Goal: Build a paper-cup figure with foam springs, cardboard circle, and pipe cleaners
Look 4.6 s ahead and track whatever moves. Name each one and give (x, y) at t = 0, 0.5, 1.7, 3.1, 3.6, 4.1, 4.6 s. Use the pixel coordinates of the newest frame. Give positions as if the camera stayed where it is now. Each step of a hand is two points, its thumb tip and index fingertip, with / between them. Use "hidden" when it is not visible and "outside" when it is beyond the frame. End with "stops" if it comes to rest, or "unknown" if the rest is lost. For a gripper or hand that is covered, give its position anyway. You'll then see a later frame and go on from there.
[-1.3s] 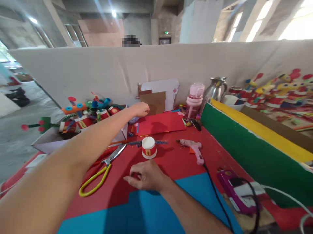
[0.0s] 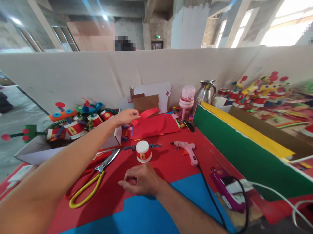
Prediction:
red paper strip: (146, 114) (124, 177) (111, 186) (101, 206) (102, 203) (114, 189) (138, 142)
left hand: (141, 117)/(138, 120) (118, 180)/(117, 181) (79, 198)/(80, 202) (75, 219)/(75, 224) (93, 207)/(96, 217) (78, 199)/(84, 195) (101, 150)/(101, 152)
right hand: (118, 185)/(127, 186) (124, 170)/(122, 161) (140, 166)/(136, 165) (174, 132)/(166, 139) (113, 215)/(103, 189) (141, 188)/(140, 191) (174, 129)/(172, 133)

